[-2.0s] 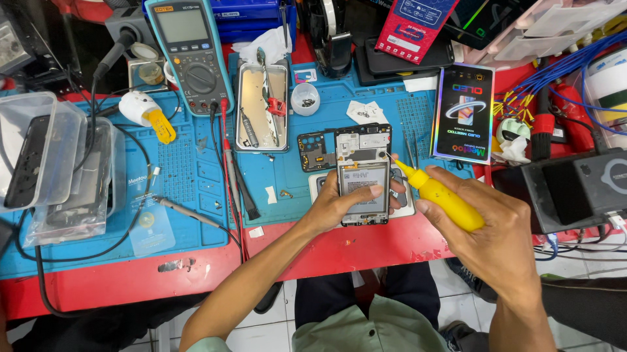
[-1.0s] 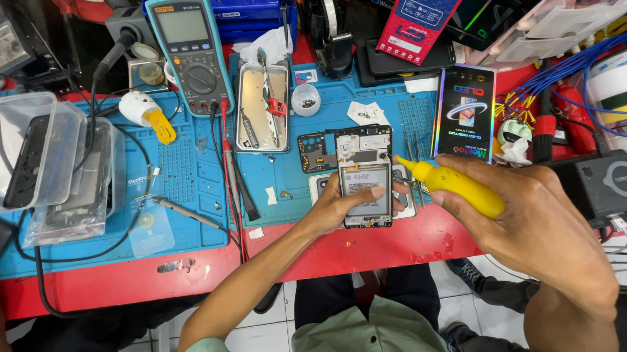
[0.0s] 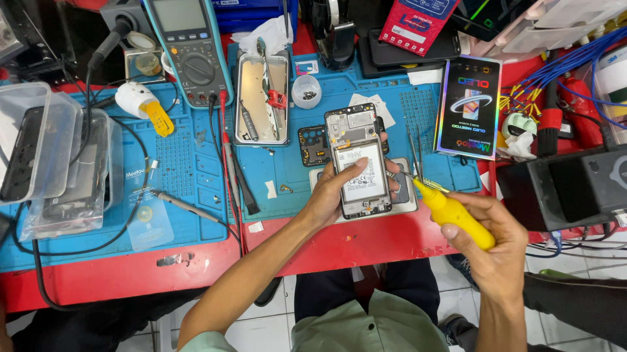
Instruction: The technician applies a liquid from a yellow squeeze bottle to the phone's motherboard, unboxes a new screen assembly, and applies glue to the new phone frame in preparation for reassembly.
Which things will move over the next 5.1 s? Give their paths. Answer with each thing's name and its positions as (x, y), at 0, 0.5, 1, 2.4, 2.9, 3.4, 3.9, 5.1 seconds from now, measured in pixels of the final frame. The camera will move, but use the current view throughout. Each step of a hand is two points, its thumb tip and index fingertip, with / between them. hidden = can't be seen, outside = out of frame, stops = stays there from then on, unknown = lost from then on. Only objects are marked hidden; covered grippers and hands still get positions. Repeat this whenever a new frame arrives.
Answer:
opened phone chassis with battery: (358, 161) (348, 157) (345, 156) (346, 158) (346, 159) (346, 159) (346, 159) (315, 136)
yellow squeeze bottle: (457, 218) (423, 250) (416, 256) (420, 254) (420, 256) (418, 257) (416, 256) (438, 120)
left hand: (365, 164)/(383, 136) (349, 153)/(368, 125) (335, 148)/(369, 124) (334, 155)/(374, 130) (333, 155)/(371, 129) (331, 156)/(373, 131) (330, 155)/(373, 131) (322, 132)/(340, 106)
right hand: (443, 226)/(452, 198) (408, 254)/(422, 227) (399, 259)/(416, 233) (403, 255)/(420, 230) (404, 257)/(420, 232) (402, 257)/(418, 233) (398, 256)/(416, 232) (426, 125)/(449, 103)

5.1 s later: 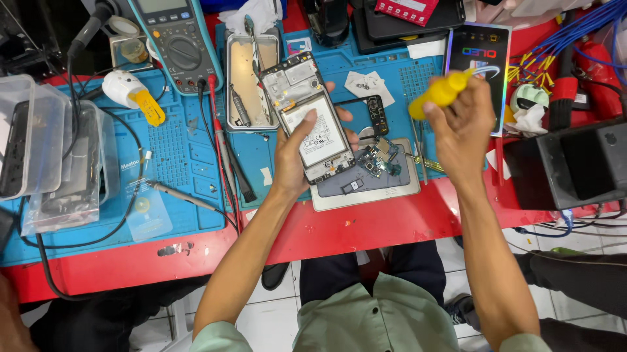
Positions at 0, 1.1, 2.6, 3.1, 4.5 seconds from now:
opened phone chassis with battery: (307, 117) (350, 153) (347, 152) (345, 165) hidden
yellow squeeze bottle: (438, 94) (412, 73) stops
black holographic OLED screen box: (477, 76) (477, 79) (519, 127) (436, 191) (268, 211)
left hand: (313, 113)/(332, 84) (367, 163)/(336, 130) (360, 163)/(323, 144) (353, 163)/(332, 133) (224, 243)/(240, 188)
right hand: (426, 101)/(449, 75) (454, 111)/(509, 81) (490, 161)/(584, 110) (443, 252)/(485, 157) (315, 226)/(250, 139)

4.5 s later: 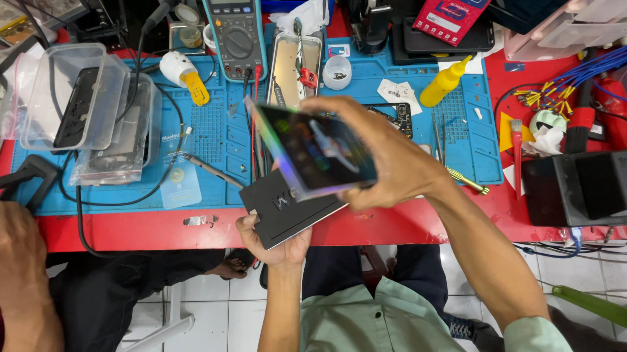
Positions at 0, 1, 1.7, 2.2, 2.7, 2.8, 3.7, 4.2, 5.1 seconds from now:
black holographic OLED screen box: (306, 181) (313, 135) (322, 143) (319, 143) (328, 144) (331, 145) (399, 166) (390, 162) (390, 156)
black Meetoo insert card: (287, 203) (277, 191) (281, 193) (281, 192) (280, 184) (274, 180) (281, 139) stops
new phone screen assembly: hidden hidden hidden hidden (288, 210) (294, 202) (343, 191) (344, 187) (348, 177)
left hand: (254, 212)/(273, 167) (248, 233)/(231, 189) (294, 221)/(252, 179) (288, 231)/(263, 172) (270, 219)/(270, 173) (265, 219)/(263, 173) (282, 166)/(273, 132) (339, 213)/(340, 176) (341, 201)/(349, 166)
right hand: (351, 195)/(308, 108) (328, 141)/(324, 137) (332, 149)/(328, 150) (335, 152)/(331, 152) (344, 153)/(341, 154) (344, 150)/(340, 151) (418, 182)/(415, 177) (403, 172)/(399, 166) (404, 168)/(399, 163)

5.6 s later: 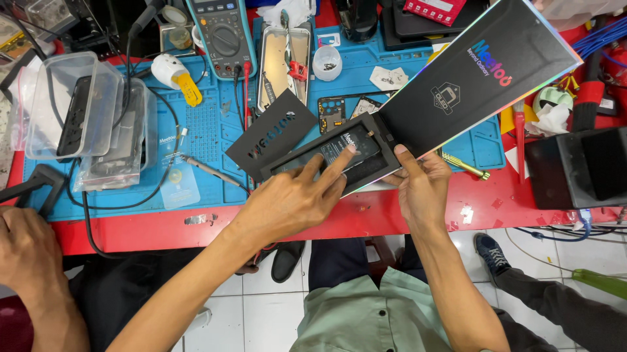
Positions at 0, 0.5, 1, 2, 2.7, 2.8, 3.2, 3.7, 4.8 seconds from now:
black holographic OLED screen box: (389, 141) (387, 140) (382, 140) (285, 105) (273, 123) (275, 121) (401, 112) (500, 96) (487, 103)
new phone screen assembly: (328, 159) (322, 154) (296, 130) (190, 195) (187, 208) (187, 208) (191, 213) (247, 207) (409, 186)
left hand: (326, 183)/(339, 175) (316, 169)/(345, 152) (280, 140)/(272, 83) (187, 208)/(148, 176) (186, 222)/(147, 194) (186, 222)/(147, 194) (190, 227)/(152, 196) (244, 217)/(211, 183) (405, 195)/(377, 165)
right hand: (399, 144)/(395, 138) (401, 151)/(399, 146) (397, 148)/(395, 141) (334, 111)/(326, 73) (319, 110)/(313, 92) (318, 107)/(316, 91) (467, 84)/(483, 62) (523, 36)/(533, 19) (431, 184)/(426, 170)

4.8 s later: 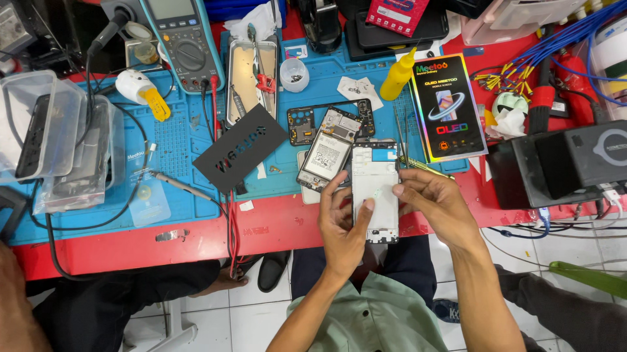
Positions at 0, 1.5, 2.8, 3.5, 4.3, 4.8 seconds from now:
opened phone chassis with battery: (329, 151) (333, 147) (319, 113) (318, 113) (322, 116) (318, 118)
new phone screen assembly: (375, 192) (449, 104) stops
left hand: (372, 201)/(344, 172) (345, 170)/(315, 136) (325, 123)/(328, 107) (321, 118)/(339, 108) (325, 121)/(345, 112) (324, 121)/(344, 117)
right hand: (398, 189)/(393, 175) (465, 88)/(465, 88) (417, 292)/(441, 281) (379, 207)/(379, 199) (379, 189)/(378, 181) (379, 192)/(379, 184)

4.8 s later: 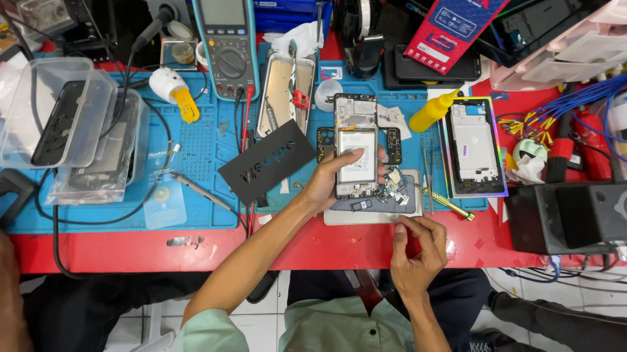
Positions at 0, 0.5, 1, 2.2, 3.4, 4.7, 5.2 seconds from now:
opened phone chassis with battery: (356, 147) (354, 150) (371, 167) (381, 185) (391, 206) stops
yellow squeeze bottle: (432, 111) (432, 111) (432, 111) (468, 178) (453, 225) (456, 226) (459, 225)
left hand: (362, 151)/(380, 149) (370, 165)/(376, 154) (381, 177)/(402, 156) (390, 190)/(411, 183) (399, 212)/(418, 219) (397, 212)/(416, 217) (396, 212)/(422, 208)
right hand: (403, 225)/(404, 217) (406, 225)/(403, 218) (416, 226)/(415, 217) (454, 190)/(471, 162) (440, 226)/(446, 205) stops

